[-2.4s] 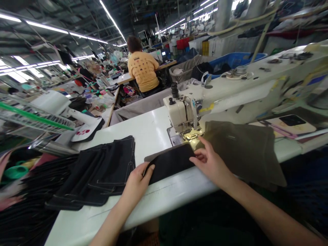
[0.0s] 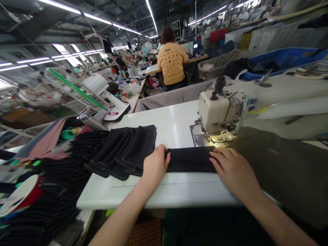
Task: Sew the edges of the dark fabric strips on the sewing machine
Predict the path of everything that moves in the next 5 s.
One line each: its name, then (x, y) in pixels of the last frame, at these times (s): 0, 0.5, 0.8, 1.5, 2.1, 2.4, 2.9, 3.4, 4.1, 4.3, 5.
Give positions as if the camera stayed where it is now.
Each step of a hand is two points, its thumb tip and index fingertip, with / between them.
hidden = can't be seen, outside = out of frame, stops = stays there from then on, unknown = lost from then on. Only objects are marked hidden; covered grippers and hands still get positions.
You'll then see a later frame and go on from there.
dark fabric strip with olive backing: (191, 160) (197, 150) (198, 142) (199, 142) (198, 133) (198, 133) (196, 129) (186, 152) stops
left hand: (167, 154)/(167, 153) (188, 144)/(187, 138) (201, 136)/(203, 128) (201, 134)/(204, 127) (205, 145)/(207, 143) (208, 156)/(213, 152) (203, 143)/(207, 138) (204, 150)/(209, 152) (202, 154)/(210, 151) (204, 152)/(211, 149) (203, 150)/(210, 147)
right hand: (212, 158)/(210, 154) (211, 162)/(208, 155) (211, 163)/(209, 155) (212, 159)/(210, 153) (213, 160)/(210, 153) (212, 157)/(209, 149) (212, 153)/(208, 147) (213, 157)/(209, 151) (211, 160)/(208, 156) (213, 159)/(210, 154) (213, 158)/(210, 151)

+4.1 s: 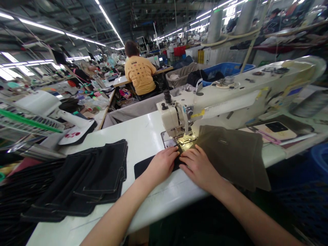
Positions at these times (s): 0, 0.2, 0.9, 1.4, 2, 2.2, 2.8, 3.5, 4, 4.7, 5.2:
dark fabric strip with olive backing: (156, 162) (157, 162) (158, 160) (158, 158) (157, 144) (157, 144) (159, 145) (172, 163) (159, 158) stops
left hand: (173, 159)/(180, 155) (175, 158)/(181, 153) (174, 156)/(180, 151) (178, 168)/(184, 161) (173, 150)/(178, 146) (172, 149)/(178, 146) (166, 147)/(174, 145) (160, 157)/(162, 157) (176, 157)/(182, 151) (176, 157)/(181, 149) (177, 163)/(183, 156)
right hand: (181, 164)/(178, 160) (182, 162)/(180, 158) (182, 161)/(179, 155) (185, 163)/(181, 157) (180, 155)/(179, 148) (180, 156)/(179, 149) (185, 157)/(182, 151) (197, 168)/(186, 170) (191, 160)/(179, 160) (190, 158)/(179, 158) (192, 161)/(180, 160)

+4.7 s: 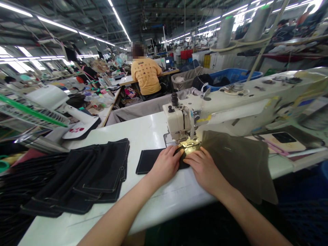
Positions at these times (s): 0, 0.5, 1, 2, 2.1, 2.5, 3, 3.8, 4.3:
dark fabric strip with olive backing: (160, 159) (161, 158) (160, 149) (184, 188) (187, 186) (186, 185) (184, 175) (179, 164) (170, 167)
left hand: (178, 160)/(183, 153) (179, 166)/(185, 160) (178, 160)/(182, 158) (181, 161)/(183, 156) (181, 160)/(183, 155) (181, 159)/(183, 153) (181, 166)/(184, 158) (180, 161)/(178, 148) (164, 164)/(158, 164)
right hand: (192, 163)/(181, 162) (194, 166)/(182, 164) (190, 158)/(180, 156) (185, 164)/(182, 160) (186, 164)/(183, 160) (186, 162)/(183, 158) (187, 163)/(183, 160) (199, 160)/(195, 157) (208, 170)/(214, 174)

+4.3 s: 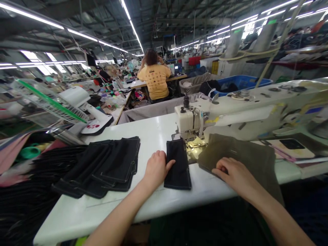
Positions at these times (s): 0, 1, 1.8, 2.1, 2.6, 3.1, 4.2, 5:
dark fabric strip with olive backing: (177, 164) (124, 154) stops
dark fabric strip with olive backing: (239, 162) (203, 183) (183, 180) (180, 166) (176, 164) (178, 164) (175, 169) (179, 149)
left hand: (172, 160)/(166, 160) (177, 181)/(182, 179) (157, 187)/(170, 182) (160, 168)/(160, 172) (160, 167)/(157, 173) (160, 168)/(157, 174) (154, 169)/(152, 171) (180, 147)/(179, 140)
right hand: (214, 169)/(220, 173) (218, 158)/(218, 156) (207, 188)/(204, 189) (195, 164)/(198, 153) (194, 165)/(190, 163) (194, 165)/(190, 163) (195, 166)/(193, 166) (191, 168)/(190, 161)

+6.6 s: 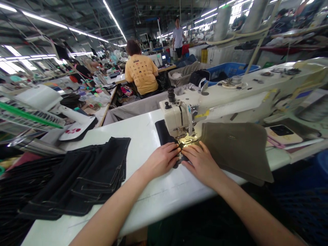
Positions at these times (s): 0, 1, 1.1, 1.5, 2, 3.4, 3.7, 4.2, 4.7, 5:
dark fabric strip with olive backing: (168, 140) (162, 169) (162, 169) (161, 165) (159, 159) (157, 143) (157, 144) (158, 143) (169, 162) (169, 162)
left hand: (178, 157)/(183, 151) (182, 158)/(181, 152) (182, 157)/(182, 151) (181, 157)/(181, 149) (184, 170)/(187, 164) (173, 148)/(178, 144) (173, 148)/(179, 144) (168, 146)/(178, 145) (158, 151)/(154, 151) (155, 154)/(151, 155)
right hand: (183, 161)/(180, 154) (184, 162)/(183, 159) (184, 162)/(183, 159) (183, 163)/(181, 158) (188, 168)/(184, 162) (183, 156)/(181, 152) (183, 156)/(181, 152) (184, 156)/(180, 153) (198, 165)/(185, 160) (198, 172)/(186, 173)

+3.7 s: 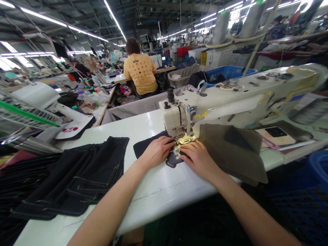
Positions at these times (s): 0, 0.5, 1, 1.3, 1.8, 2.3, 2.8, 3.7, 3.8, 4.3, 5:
dark fabric strip with olive backing: (156, 143) (157, 143) (168, 162) (167, 162) (158, 161) (157, 157) (157, 157) (158, 150) (158, 148) (155, 142) (181, 182)
left hand: (171, 148)/(177, 144) (167, 146)/(177, 145) (157, 151)/(152, 151) (154, 154)/(150, 155) (179, 164)/(184, 154) (176, 159)/(181, 150) (177, 158)/(181, 148) (178, 164)/(182, 158) (177, 159)/(181, 155) (169, 147)/(176, 144) (178, 154)/(180, 153)
right hand: (182, 156)/(179, 152) (182, 156)/(179, 153) (195, 165)/(183, 160) (196, 172)/(184, 173) (192, 167)/(182, 168) (189, 161)/(179, 160) (190, 160)/(180, 160) (190, 160)/(179, 158) (189, 157)/(179, 156) (187, 155)/(179, 153) (184, 159)/(180, 156)

